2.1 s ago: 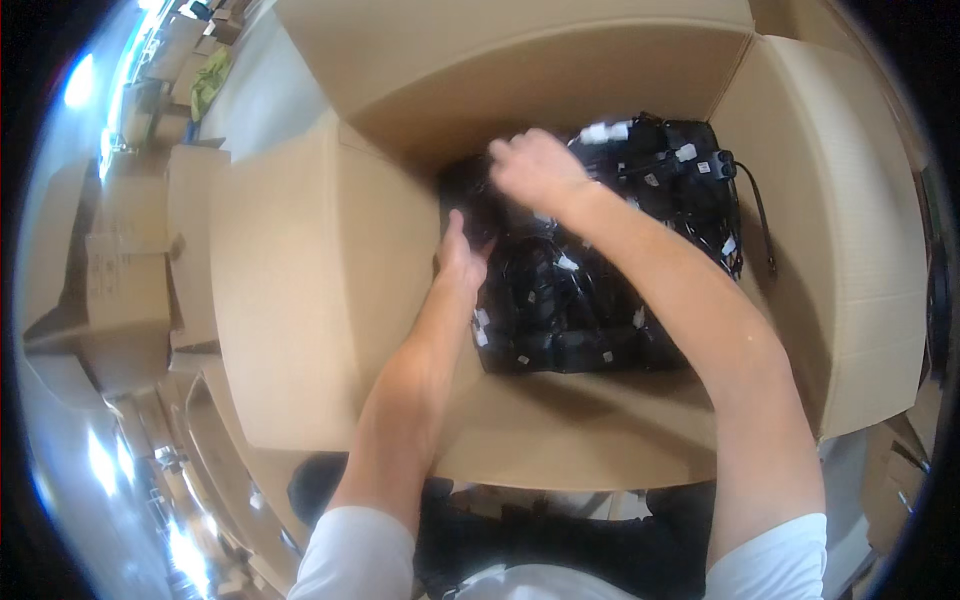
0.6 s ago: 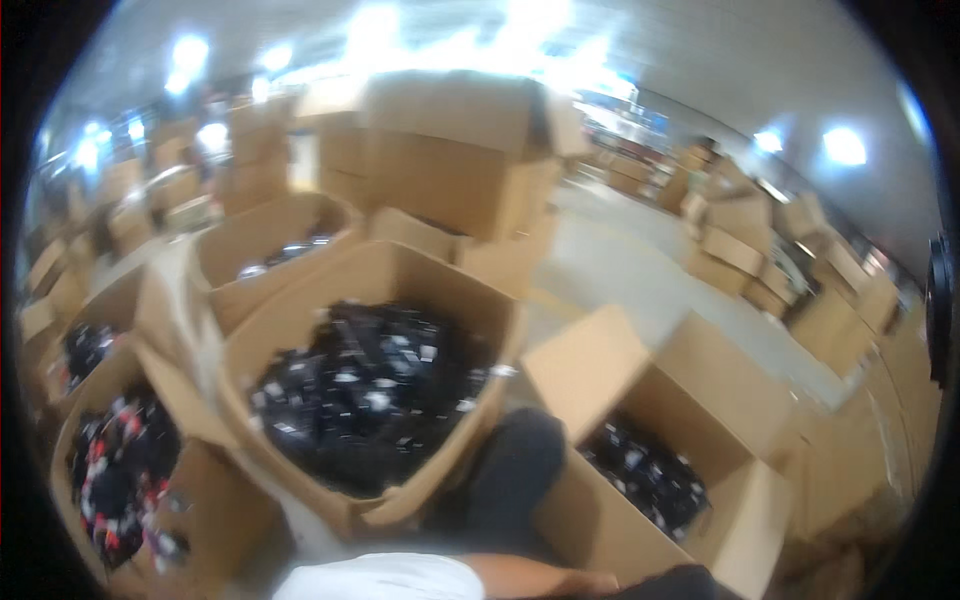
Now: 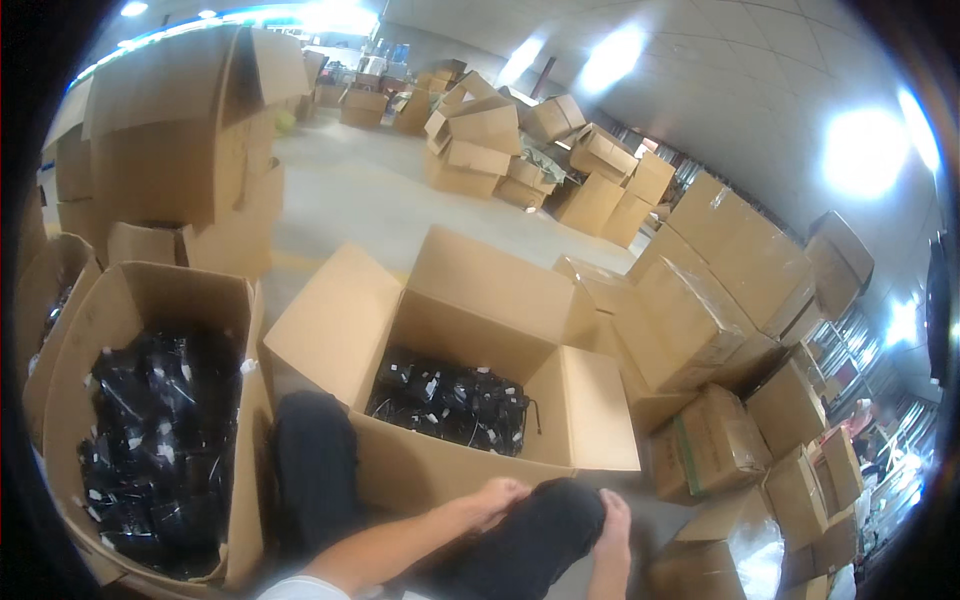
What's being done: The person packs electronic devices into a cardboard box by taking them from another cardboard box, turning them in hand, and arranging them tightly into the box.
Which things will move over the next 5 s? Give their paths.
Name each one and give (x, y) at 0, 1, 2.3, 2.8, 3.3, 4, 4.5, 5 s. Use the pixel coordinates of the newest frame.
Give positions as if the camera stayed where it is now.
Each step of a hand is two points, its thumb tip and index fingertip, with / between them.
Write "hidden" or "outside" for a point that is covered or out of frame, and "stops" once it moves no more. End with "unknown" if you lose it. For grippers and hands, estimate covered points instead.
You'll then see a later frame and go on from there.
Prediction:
black electronic device with cables: hidden hidden hidden hidden hidden (96, 483) (112, 428) (306, 396)
left hand: (531, 494)/(532, 502) (297, 457)/(298, 464) (289, 519)/(292, 514) (128, 415)/(117, 393) (126, 389)/(122, 383) (95, 468)/(75, 436) (87, 399)/(88, 382) (146, 434)/(141, 417)
right hand: (602, 491)/(593, 490) (371, 416)/(359, 421) (360, 461)/(365, 463) (455, 416)/(456, 417) (446, 432)/(445, 433) (440, 435)/(443, 437) (357, 404)/(352, 395) (331, 369)/(329, 355)

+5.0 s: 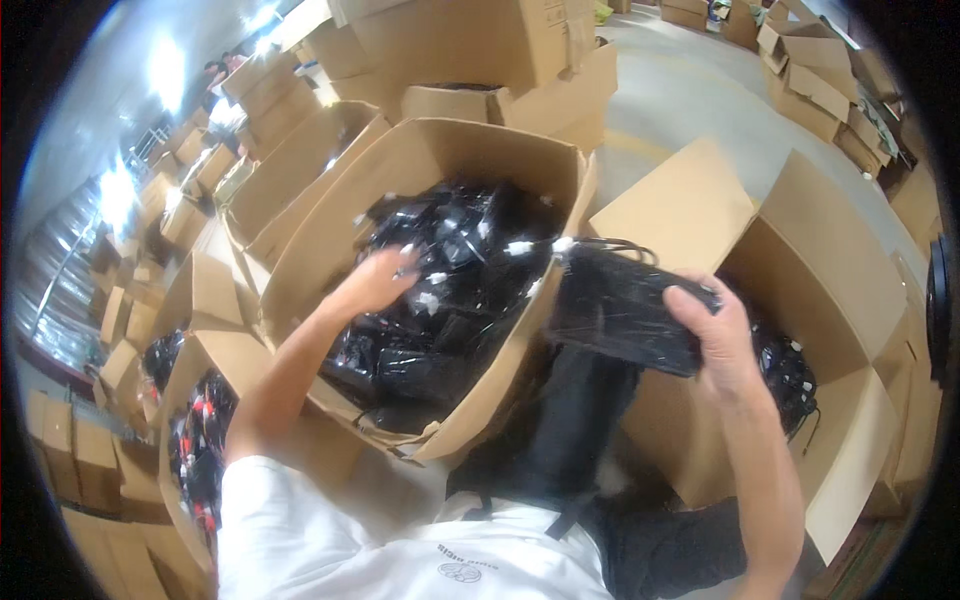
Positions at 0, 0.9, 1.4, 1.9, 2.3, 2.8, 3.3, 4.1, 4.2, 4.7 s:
black electronic device with cables: (626, 310) (764, 254) (797, 326) (788, 314) (792, 309) (765, 344) (692, 365) (701, 368) (704, 369) (687, 337)
black electronic device with cables: (393, 289) (688, 245) (775, 320) hidden hidden hidden hidden hidden hidden hidden
left hand: (412, 281)/(414, 264) (676, 251)/(693, 257) (771, 232)/(780, 254) (771, 253)/(779, 271) (757, 256)/(768, 276) (743, 212)/(755, 250) (758, 266)/(727, 233) (756, 279)/(749, 243) (751, 273)/(746, 244) (418, 321)/(420, 266)
right hand: (671, 293)/(671, 271) (745, 298)/(780, 254) (811, 324)/(809, 319) (824, 311)/(810, 306) (843, 301)/(817, 304) (784, 334)/(775, 331) (685, 343)/(682, 348) (686, 330)/(692, 331) (697, 345)/(703, 345) (756, 430)/(763, 429)

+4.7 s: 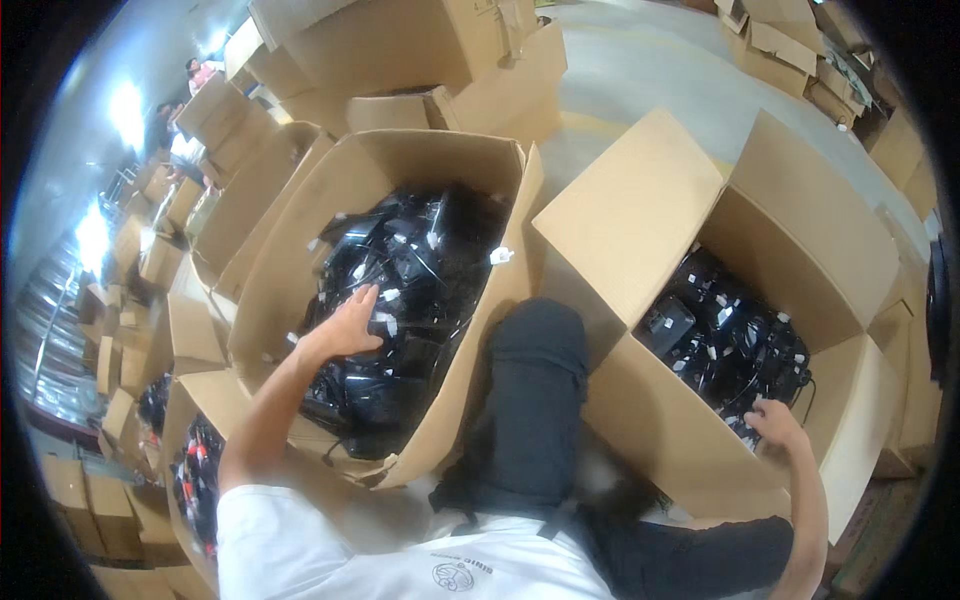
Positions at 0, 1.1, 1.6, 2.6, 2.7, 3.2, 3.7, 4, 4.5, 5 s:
black electronic device with cables: hidden hidden (373, 253) (714, 380) (731, 356) (763, 337) (794, 275) (750, 254) (778, 291) (773, 293)
black electronic device with cables: hidden hidden hidden (720, 409) (737, 405) (762, 406) (748, 365) (795, 349) (794, 309) (788, 300)
left hand: (383, 335)/(380, 278) (424, 330)/(443, 315) (427, 262)/(418, 270) unknown
right hand: (750, 419)/(758, 416) (751, 426)/(761, 417) (750, 420)/(759, 413) (713, 286)/(714, 286) (771, 283)/(759, 303) (819, 327)/(801, 346) (814, 315)/(789, 355) (847, 325)/(827, 338) (822, 299)/(814, 297) (814, 294)/(811, 291)

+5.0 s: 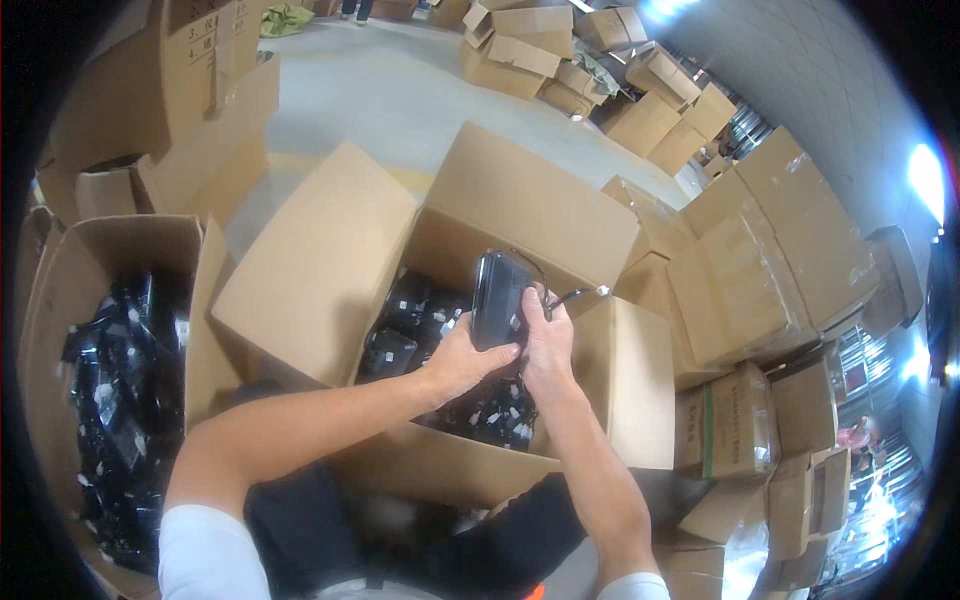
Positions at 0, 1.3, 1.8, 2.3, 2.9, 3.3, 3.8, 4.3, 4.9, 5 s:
black electronic device with cables: (504, 303) (477, 347) (424, 374) (417, 366) (419, 363) (449, 364) (443, 379) stops
black electronic device with cables: hidden hidden hidden hidden hidden hidden hidden (166, 453) (282, 387) (396, 402)
black electronic device with cables: hidden hidden hidden hidden hidden hidden hidden hidden (303, 246) (432, 279)
left hand: (520, 345)/(505, 323) (433, 312)/(435, 313) (401, 391)/(398, 388) (371, 375)/(381, 354) (406, 403)/(396, 384) (136, 383)/(128, 363) (184, 485)/(178, 442) (181, 483)/(165, 452) (216, 388)/(229, 320) (330, 382)/(346, 332)
right hand: (533, 290)/(531, 285) (496, 362)/(485, 368) (423, 382)/(422, 388) (415, 371)/(418, 390) (429, 376)/(434, 388) (450, 384)/(460, 395) (485, 405)/(491, 391) (489, 420)/(497, 408) (446, 306)/(428, 260) (456, 306)/(440, 270)

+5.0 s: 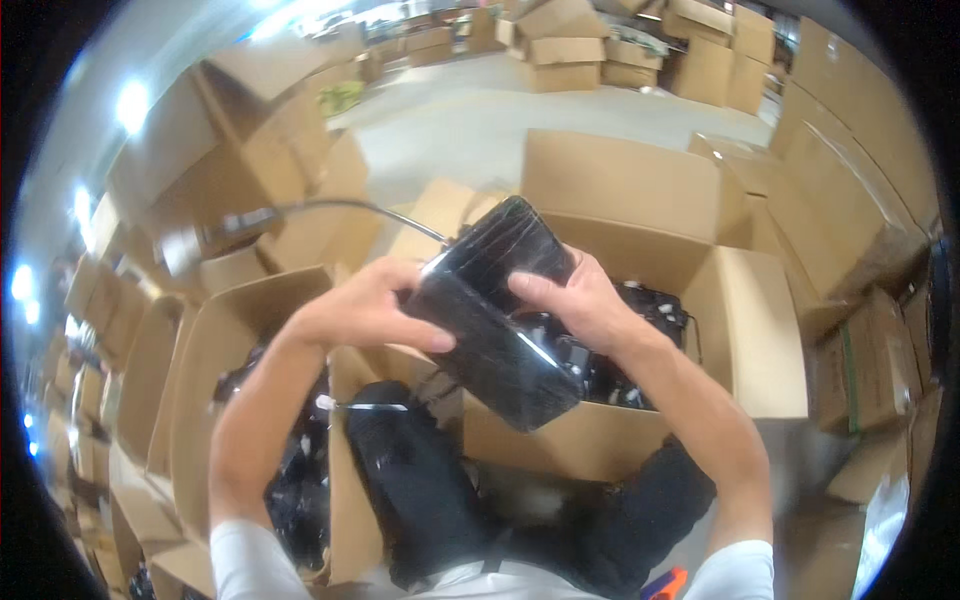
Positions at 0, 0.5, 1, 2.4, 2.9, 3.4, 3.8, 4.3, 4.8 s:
black electronic device with cables: (495, 352) (539, 243) (597, 314) (583, 292) (587, 298) (613, 283) (638, 309) (597, 369) (599, 365)
black electronic device with cables: (507, 255) (651, 292) (632, 338) hidden hidden hidden hidden hidden hidden
left hand: (440, 340)/(451, 306) (535, 251)/(528, 237) (586, 357)/(605, 323) (519, 243)/(563, 260) (555, 377)/(560, 379) (556, 258)/(570, 244) (558, 402)/(578, 376) (547, 373)/(554, 348) (552, 369)/(555, 349)
right hand: (529, 270)/(520, 251) (660, 275)/(661, 273) (635, 275)/(607, 283) (612, 268)/(628, 260) (621, 277)/(620, 286) (628, 278)/(610, 285) (645, 301)/(635, 307) (597, 374)/(601, 377) (592, 374)/(604, 386)

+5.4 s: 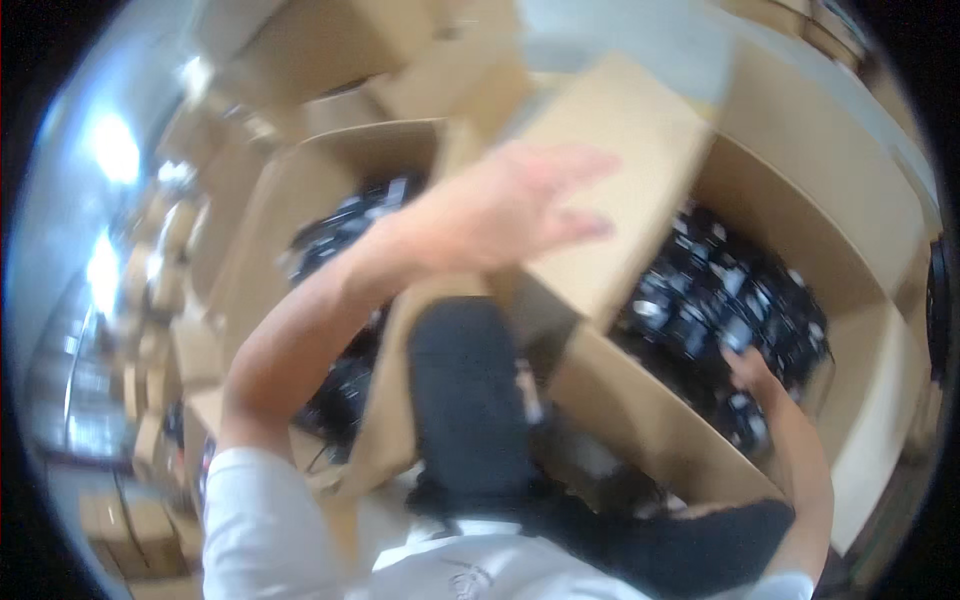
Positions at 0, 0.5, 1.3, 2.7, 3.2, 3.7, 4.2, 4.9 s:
black electronic device with cables: (735, 337) (712, 342) (712, 342) hidden hidden hidden hidden hidden
black electronic device with cables: hidden (317, 336) (249, 324) (720, 294) (733, 287) (836, 315) (742, 387) hidden
black electronic device with cables: hidden hidden hidden hidden (757, 206) (744, 273) (752, 346) (732, 302)
left hand: (561, 236)/(570, 178) (335, 357)/(314, 305) (230, 331)/(225, 305) (705, 213)/(741, 260) (686, 183)/(754, 238) (712, 300)/(724, 274) (689, 392)/(719, 361) (692, 187)/(700, 225)
right hand: (693, 340)/(699, 350) (722, 350)/(735, 333) (731, 360)/(738, 348) (753, 300)/(773, 276) (772, 278)/(772, 264) (870, 289)/(843, 276) (785, 297)/(750, 297) (777, 290)/(792, 264)

